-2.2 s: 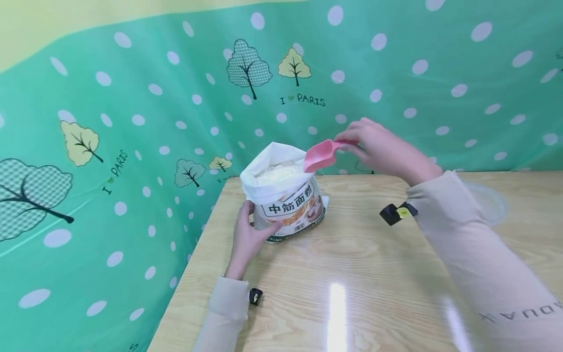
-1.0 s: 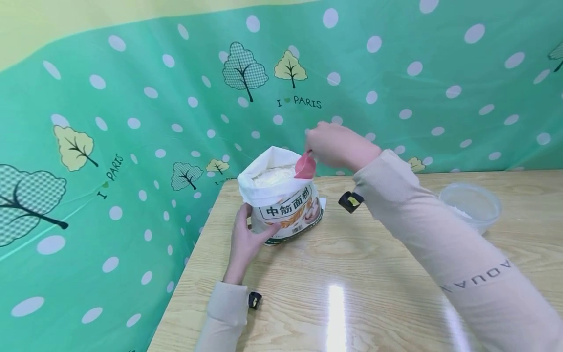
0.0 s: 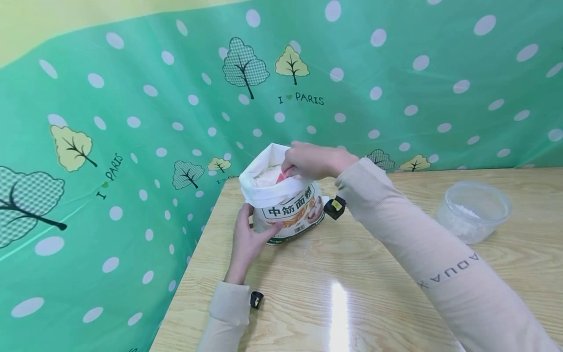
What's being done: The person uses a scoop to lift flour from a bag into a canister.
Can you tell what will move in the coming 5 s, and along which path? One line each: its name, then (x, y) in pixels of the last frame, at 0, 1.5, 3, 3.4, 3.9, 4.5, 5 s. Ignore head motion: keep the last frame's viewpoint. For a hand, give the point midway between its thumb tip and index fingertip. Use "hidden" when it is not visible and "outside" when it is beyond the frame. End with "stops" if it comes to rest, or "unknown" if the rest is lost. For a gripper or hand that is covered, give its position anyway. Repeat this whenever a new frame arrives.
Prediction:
pink plastic scoop: (284, 176) (286, 168) (298, 159) (303, 158) (317, 155) (329, 152) (337, 152)
right hand: (284, 180) (290, 167) (308, 153) (316, 150) (331, 148) (343, 146) (352, 145)

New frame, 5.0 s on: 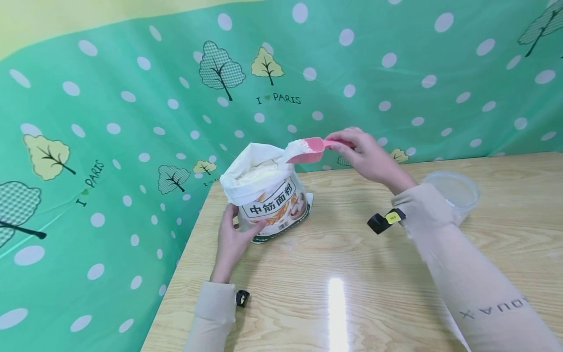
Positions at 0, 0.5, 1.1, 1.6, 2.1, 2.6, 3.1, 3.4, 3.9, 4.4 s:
pink plastic scoop: (311, 150) (324, 150) (344, 149) (362, 149) (383, 148) (401, 151) (418, 155) (432, 156) (451, 164) (466, 172)
right hand: (325, 143) (339, 145) (361, 143) (379, 145) (405, 145) (424, 149) (445, 154) (460, 154) (482, 162) (496, 165)

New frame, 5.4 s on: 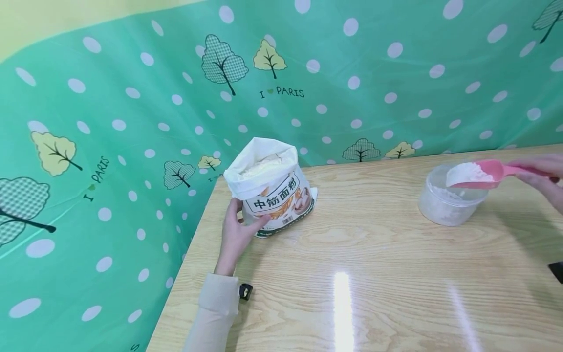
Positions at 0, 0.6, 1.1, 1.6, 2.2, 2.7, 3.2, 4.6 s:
pink plastic scoop: (483, 174) (480, 175) (477, 175) (477, 173) (472, 180) (475, 174) (470, 166) (349, 141)
right hand: (515, 161) (506, 161) (500, 161) (504, 166) (494, 167) (503, 163) (493, 150) (364, 135)

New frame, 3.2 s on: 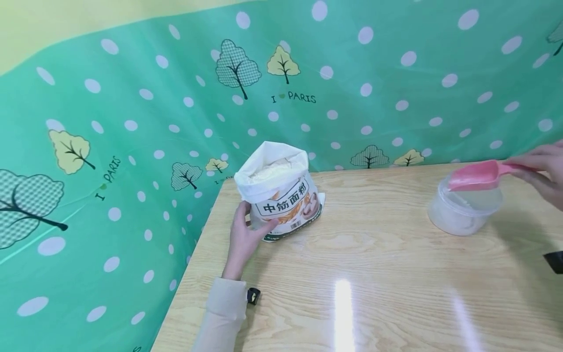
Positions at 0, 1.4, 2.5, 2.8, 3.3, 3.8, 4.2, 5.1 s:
pink plastic scoop: (483, 175) (362, 146) (298, 151) (295, 160) (295, 168) (288, 177) (283, 178) (272, 179)
right hand: (507, 159) (378, 141) (307, 142) (301, 152) (302, 158) (285, 167) (274, 175) (269, 181)

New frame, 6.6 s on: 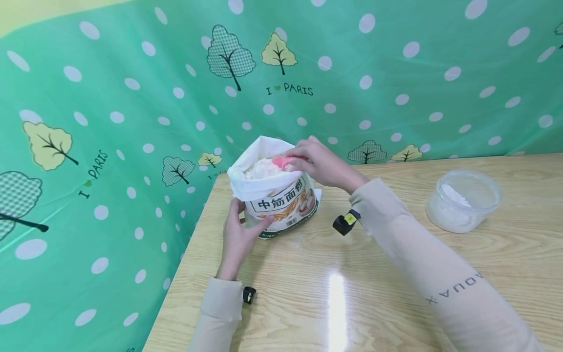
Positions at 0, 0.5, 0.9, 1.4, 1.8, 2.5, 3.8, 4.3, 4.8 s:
pink plastic scoop: (279, 163) (281, 162) (285, 161) (288, 159) (290, 157) (299, 150) (344, 145) (363, 147) (382, 148)
right hand: (284, 160) (288, 158) (292, 156) (297, 154) (300, 151) (313, 145) (361, 142) (381, 145) (402, 144)

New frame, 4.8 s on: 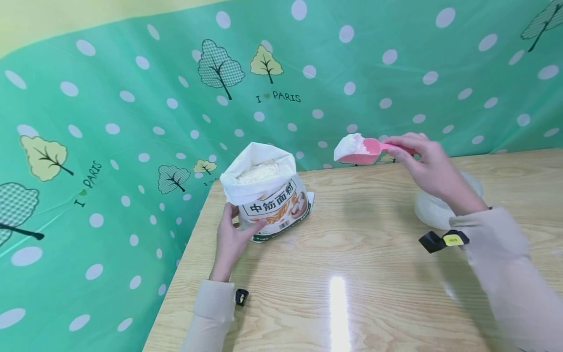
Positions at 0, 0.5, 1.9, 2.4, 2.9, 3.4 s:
pink plastic scoop: (365, 150) (385, 149) (450, 163) (464, 172) (473, 178) (476, 182)
right hand: (383, 146) (406, 148) (480, 158) (495, 166) (504, 170) (509, 172)

